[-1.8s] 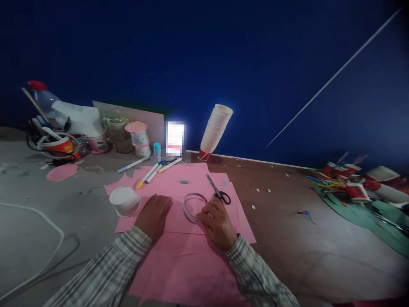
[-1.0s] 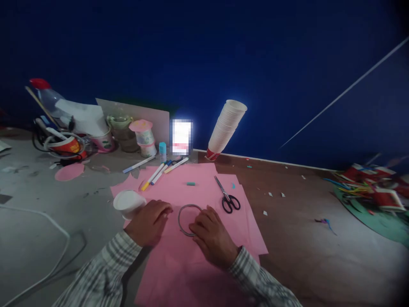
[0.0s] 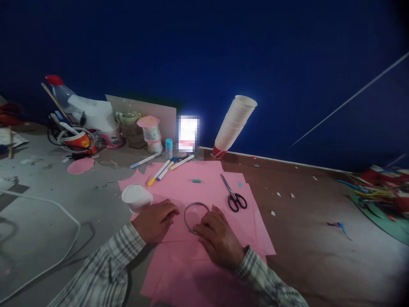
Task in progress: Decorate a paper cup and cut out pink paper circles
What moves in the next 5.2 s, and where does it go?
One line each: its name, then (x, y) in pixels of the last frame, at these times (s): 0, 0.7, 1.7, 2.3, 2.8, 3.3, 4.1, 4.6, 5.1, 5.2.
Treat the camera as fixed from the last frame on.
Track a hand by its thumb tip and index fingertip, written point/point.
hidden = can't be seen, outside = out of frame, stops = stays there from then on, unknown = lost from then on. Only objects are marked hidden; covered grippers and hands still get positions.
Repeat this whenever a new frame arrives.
left hand: (170, 218)/(178, 217) (169, 215)/(177, 214) (167, 224)/(168, 224) (172, 225)/(175, 223) stops
right hand: (202, 234)/(193, 230) (191, 236)/(200, 204) (197, 231)/(200, 204) (194, 238)/(199, 210) (193, 238)/(199, 211) (196, 233)/(201, 207) (196, 238)/(198, 203) (196, 237)/(198, 206) stops

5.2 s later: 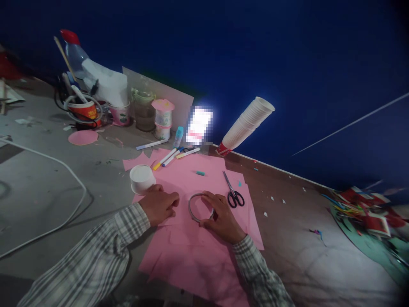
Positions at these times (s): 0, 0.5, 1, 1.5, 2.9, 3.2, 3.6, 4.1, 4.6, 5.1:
white marker with green end: (189, 153) (189, 153) (189, 153) (189, 153) (189, 153) (189, 153) (192, 156) (195, 162) (235, 190) (232, 196)
pale yellow marker cap: (180, 156) (180, 156) (180, 156) (180, 156) (180, 156) (180, 156) (184, 157) (190, 159) (231, 173) (227, 184)
left hand: (173, 212)/(174, 207) (167, 213)/(166, 208) (167, 214)/(167, 209) (201, 221)/(204, 205) (200, 219)/(210, 209) (199, 219)/(208, 209) (201, 222)/(204, 212) (198, 222)/(204, 212) (197, 224)/(207, 207) (210, 211)/(215, 201)
right hand: (197, 224)/(200, 197) (197, 225)/(201, 197) (197, 226)/(201, 198) (196, 223)/(203, 193) (224, 198)/(220, 184) (192, 158)/(186, 155) (185, 150)/(183, 151) (193, 163)/(191, 161) (233, 181)/(226, 172) (233, 200)/(222, 192)

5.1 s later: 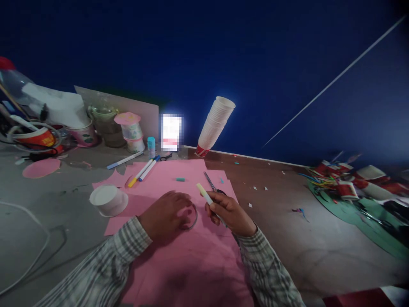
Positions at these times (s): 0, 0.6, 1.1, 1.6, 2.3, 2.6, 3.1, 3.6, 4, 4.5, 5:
white marker with green end: (208, 199) (188, 206) (189, 214) (201, 235) (180, 262) (210, 215) (221, 192) (220, 187) (224, 187) (221, 191) (218, 202)
pale yellow marker cap: (201, 188) (177, 194) (178, 199) (185, 207) (143, 168) (161, 178) (164, 181) (163, 183) stops
left hand: (189, 219)/(194, 207) (186, 197)/(186, 200) (184, 200)/(187, 207) (187, 209)/(192, 219) (155, 174)/(158, 185) (161, 176)/(169, 179) (164, 183)/(168, 181) (178, 195)/(180, 182) (189, 239)/(190, 200) (187, 237)/(189, 203) (188, 235)/(188, 206)
right hand: (207, 204)/(198, 197) (186, 209)/(182, 218) (190, 213)/(190, 230) (198, 217)/(185, 243) (176, 257)/(176, 278) (213, 203)/(195, 201) (220, 189)/(210, 185) (229, 187)/(219, 181) (231, 186)/(221, 181) (228, 182)/(211, 185) (213, 198)/(209, 198)

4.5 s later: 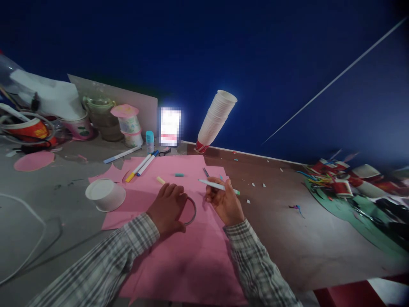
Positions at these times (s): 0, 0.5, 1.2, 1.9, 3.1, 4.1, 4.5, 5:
white marker with green end: (220, 187) (217, 198) (211, 192) (204, 187) (239, 225) (201, 227) (220, 254) (190, 251)
left hand: (185, 232)/(187, 198) (186, 230)/(187, 201) (186, 227)/(186, 202) (186, 227)/(187, 203) (191, 228)/(184, 201) (182, 219)/(184, 201) stops
right hand: (228, 178)/(210, 181) (212, 194)/(208, 193) (205, 189)/(205, 192) (197, 186)/(199, 190) (228, 215)/(220, 204) (198, 229)/(189, 215) (213, 257)/(201, 239) (182, 247)/(177, 243)

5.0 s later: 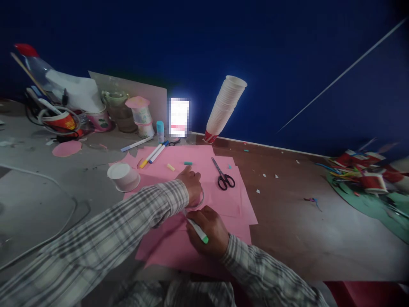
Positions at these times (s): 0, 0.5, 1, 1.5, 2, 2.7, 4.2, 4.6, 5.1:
white marker with green end: (196, 228) (194, 228) (205, 232) (202, 229) (197, 240) (186, 242) (195, 241) (195, 235) (195, 235)
right hand: (189, 224)/(185, 220) (186, 222)/(182, 219) (198, 231)/(194, 227) (196, 230)/(191, 224) (187, 247)/(180, 235) (185, 227)/(177, 219) (188, 238)/(185, 234) (188, 231)/(186, 230) (187, 227)/(183, 224)

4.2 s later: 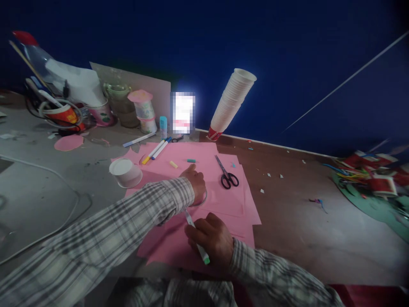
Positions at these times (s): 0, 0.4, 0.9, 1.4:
white marker with green end: (197, 240) (198, 234) (198, 234) (204, 232)
right hand: (190, 236)/(187, 233) (191, 230)/(188, 228) (189, 225)/(185, 222) (196, 229)/(191, 225)

